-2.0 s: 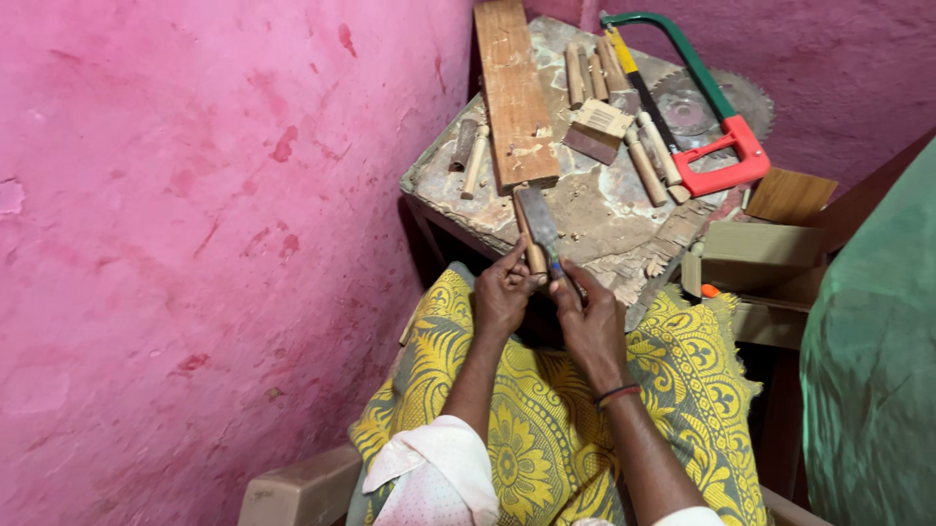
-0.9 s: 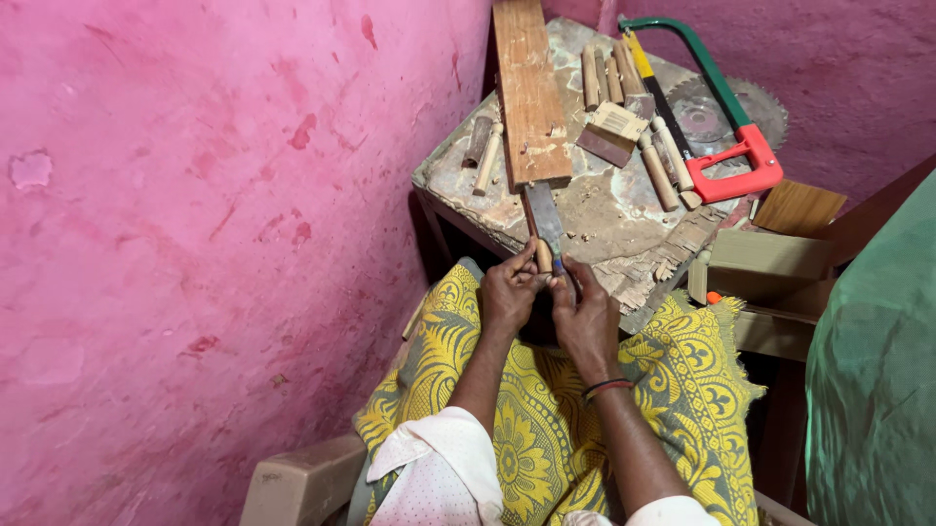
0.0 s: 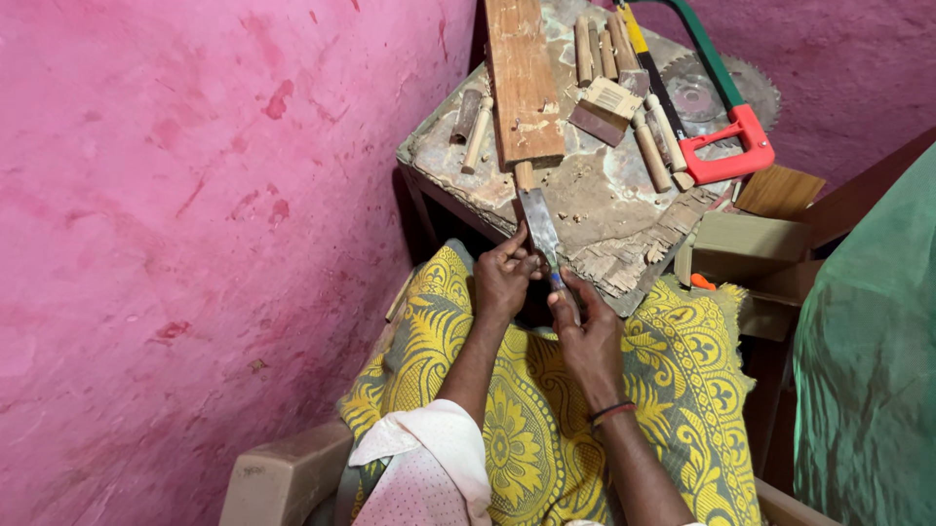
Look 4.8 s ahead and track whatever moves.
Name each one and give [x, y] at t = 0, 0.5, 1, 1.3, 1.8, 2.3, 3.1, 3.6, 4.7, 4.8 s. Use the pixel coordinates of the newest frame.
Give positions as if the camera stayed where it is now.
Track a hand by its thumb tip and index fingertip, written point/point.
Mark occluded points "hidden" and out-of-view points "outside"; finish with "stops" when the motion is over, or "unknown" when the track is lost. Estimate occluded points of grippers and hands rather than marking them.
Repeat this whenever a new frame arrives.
wide chisel with wooden handle: [553, 266] [548, 237] [553, 247] [560, 278] [551, 242] [567, 264] [551, 235] [557, 252] [603, 240] [605, 236]
thick wooden dowel: [525, 190] [532, 226] [531, 225] [525, 192] [530, 218] [531, 210] [532, 225] [537, 234] [566, 223] [567, 220]
left hand: [540, 252]/[527, 220] [540, 253]/[528, 217] [540, 255]/[525, 215] [538, 256]/[525, 218] [542, 254]/[528, 218] [545, 253]/[529, 217] [540, 252]/[530, 215] [533, 223]/[523, 209] [572, 213]/[545, 185] [575, 212]/[545, 180]
right hand: [555, 293]/[565, 271] [551, 266]/[557, 245] [557, 276]/[566, 252] [562, 306]/[572, 281] [555, 270]/[562, 251] [570, 290]/[578, 268] [553, 257]/[560, 238] [560, 282]/[572, 262] [631, 272]/[598, 272] [638, 271]/[597, 269]

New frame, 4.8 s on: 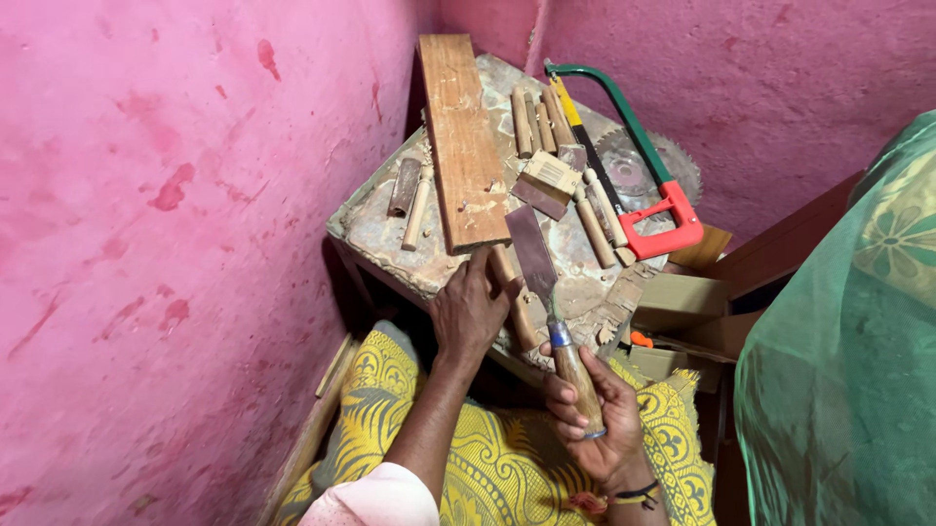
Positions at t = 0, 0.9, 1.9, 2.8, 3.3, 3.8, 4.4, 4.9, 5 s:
wide chisel with wooden handle: [554, 314] [564, 316] [462, 288] [479, 276] [492, 263] [474, 287] [472, 287] [500, 270] [501, 273]
thick wooden dowel: [515, 298] [533, 287] stops
left hand: [521, 286]/[488, 252] [534, 207]/[539, 211] [440, 210]/[489, 208] [483, 239]/[515, 230] [498, 248]/[524, 242] [476, 233]/[519, 244] [477, 239]/[516, 254] [504, 274]/[521, 262] [510, 282]/[521, 263]
right hand: [589, 352]/[549, 350] [596, 356]/[550, 357] [534, 206]/[549, 172] [546, 199]/[560, 191] [556, 194]/[565, 182] [558, 194]/[570, 181] [560, 194]/[574, 184] [564, 191]/[574, 181] [564, 193]/[573, 189]

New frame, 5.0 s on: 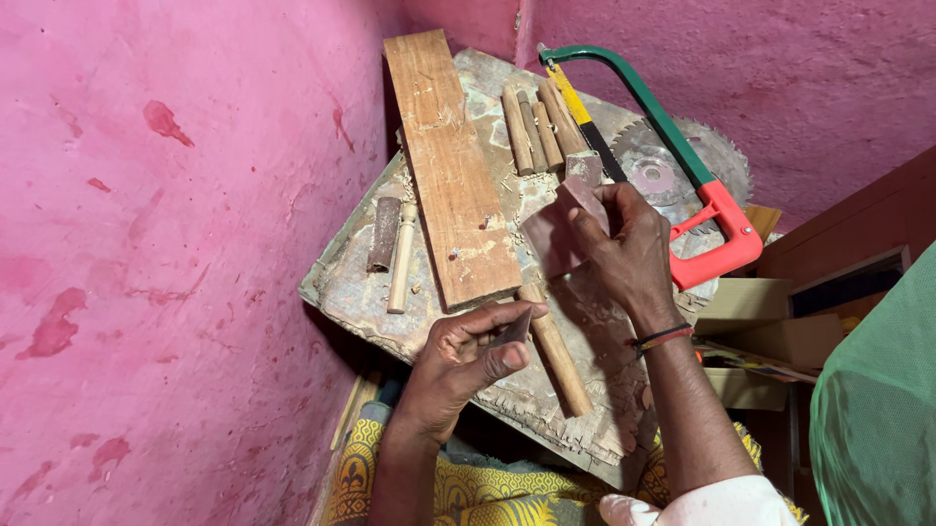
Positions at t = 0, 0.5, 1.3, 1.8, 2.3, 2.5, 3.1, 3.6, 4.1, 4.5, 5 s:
wide chisel with wooden handle: [510, 336] [499, 327] [455, 320] [457, 367] [458, 380] [458, 382] [457, 384] [398, 369] [422, 384] [487, 380] [483, 364]
reddish sandpaper sheet: [567, 213] [563, 219] [519, 278] [513, 263] stops
narrow folded brown sandpaper: [383, 234] [383, 234] [383, 234] [383, 234] [383, 234] [383, 234] [383, 234] [387, 212] [426, 198] [572, 311] [530, 294]
left hand: [522, 354]/[535, 314] [515, 338]/[525, 298] [500, 289]/[484, 294] [428, 275]/[441, 284] [393, 291]/[433, 302] [413, 283]/[446, 300] [402, 281]/[435, 293] [324, 295]/[379, 292] [366, 284]/[413, 276] [483, 303]/[516, 298] [483, 311]/[500, 285]
right hand: [580, 210]/[591, 202] [598, 196]/[595, 191] [565, 228]/[545, 218] [568, 222]/[575, 204] [627, 237]/[642, 231] [629, 236]/[641, 235] [610, 212]/[619, 203] [377, 245]/[396, 217] [444, 210]/[436, 224] [586, 300]/[544, 292] [544, 310]/[527, 266]

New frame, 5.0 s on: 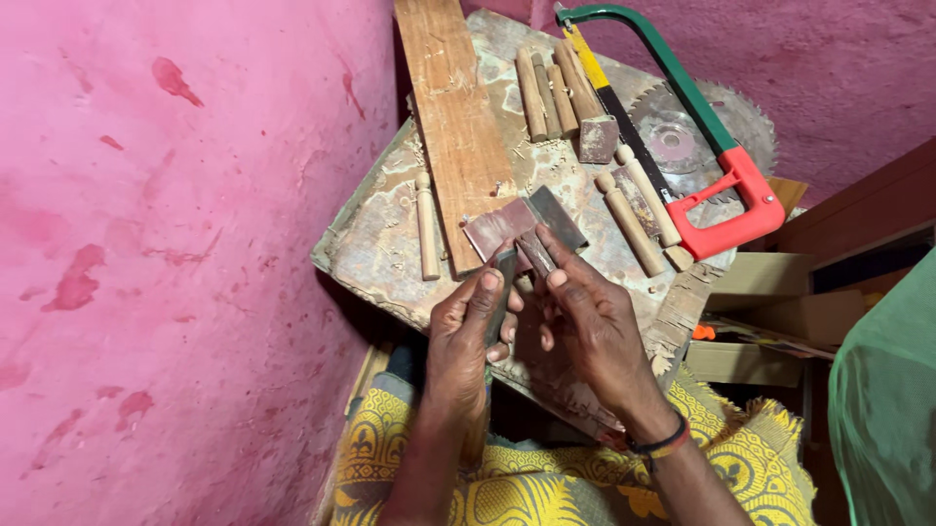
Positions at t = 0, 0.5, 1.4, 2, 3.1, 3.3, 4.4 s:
narrow folded brown sandpaper: [540, 260] [500, 280] [532, 250] [508, 282] [504, 275] [512, 276] [499, 277]
left hand: [492, 277]/[510, 253] [481, 278]/[499, 264] [505, 286]/[522, 280] [489, 283]/[511, 280] stops
right hand: [554, 277]/[538, 234] [510, 305]/[517, 243] [531, 272]/[535, 218] [518, 291]/[523, 238] [517, 267]/[523, 217] [512, 289]/[513, 238] [517, 262]/[523, 210]

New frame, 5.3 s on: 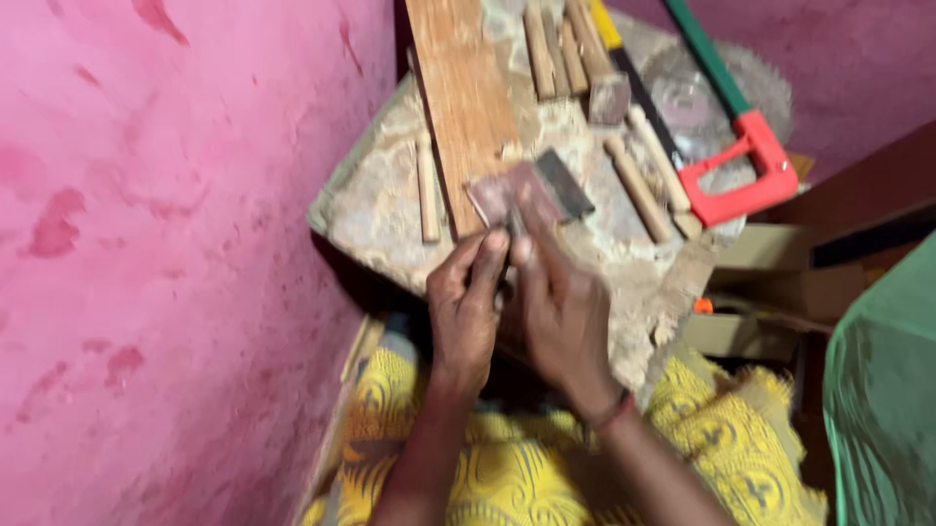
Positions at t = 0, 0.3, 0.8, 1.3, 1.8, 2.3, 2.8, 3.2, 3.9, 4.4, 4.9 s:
narrow folded brown sandpaper: [516, 226] [518, 219] [505, 249] [514, 240] [520, 209] [514, 229] [502, 251] [523, 210] [507, 247] [510, 210] [504, 242]
left hand: [498, 240]/[514, 228] [494, 240]/[509, 235] [491, 242]/[509, 231] [496, 244]/[514, 235] [495, 242]/[515, 240] [494, 245]/[512, 243] [488, 245]/[505, 234] [501, 246]/[519, 245] [491, 247]/[509, 244] [490, 247]/[509, 241] [480, 248]/[501, 243]

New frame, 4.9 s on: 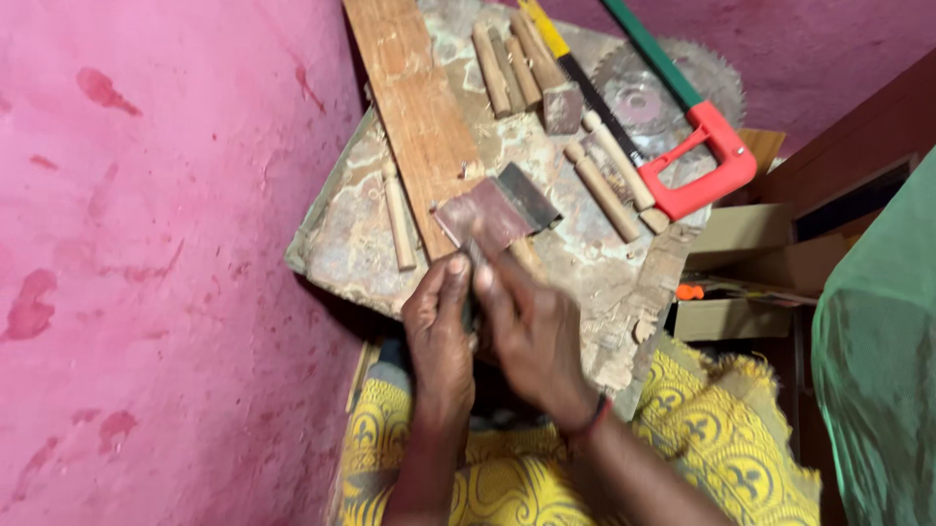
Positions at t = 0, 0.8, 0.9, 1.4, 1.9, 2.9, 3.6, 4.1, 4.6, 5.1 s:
wide chisel with wooden handle: [469, 317] [474, 345] [473, 346] [495, 302] [462, 337] [489, 269] [489, 253] [489, 251] [479, 252] [479, 255]
narrow folded brown sandpaper: [477, 257] [622, 201] [592, 198] [536, 228] [538, 223] [532, 220] [494, 212] [489, 213] [482, 234] [485, 236]
left hand: [455, 266]/[477, 258] [446, 262]/[486, 268] [449, 263]/[492, 268] [498, 289]/[513, 270] [451, 263]/[490, 256] [483, 239]/[498, 213] [478, 235]/[493, 223] [474, 232]/[493, 218] [468, 238]/[491, 230] [473, 237]/[495, 229]
right hand: [486, 260]/[484, 213] [638, 204]/[613, 170] [607, 214]/[586, 191] [529, 245]/[519, 236] [541, 238]/[524, 241] [551, 236]/[525, 229] [492, 260]/[494, 208] [491, 249]/[489, 198] [488, 253]/[489, 204] [495, 253]/[497, 205]

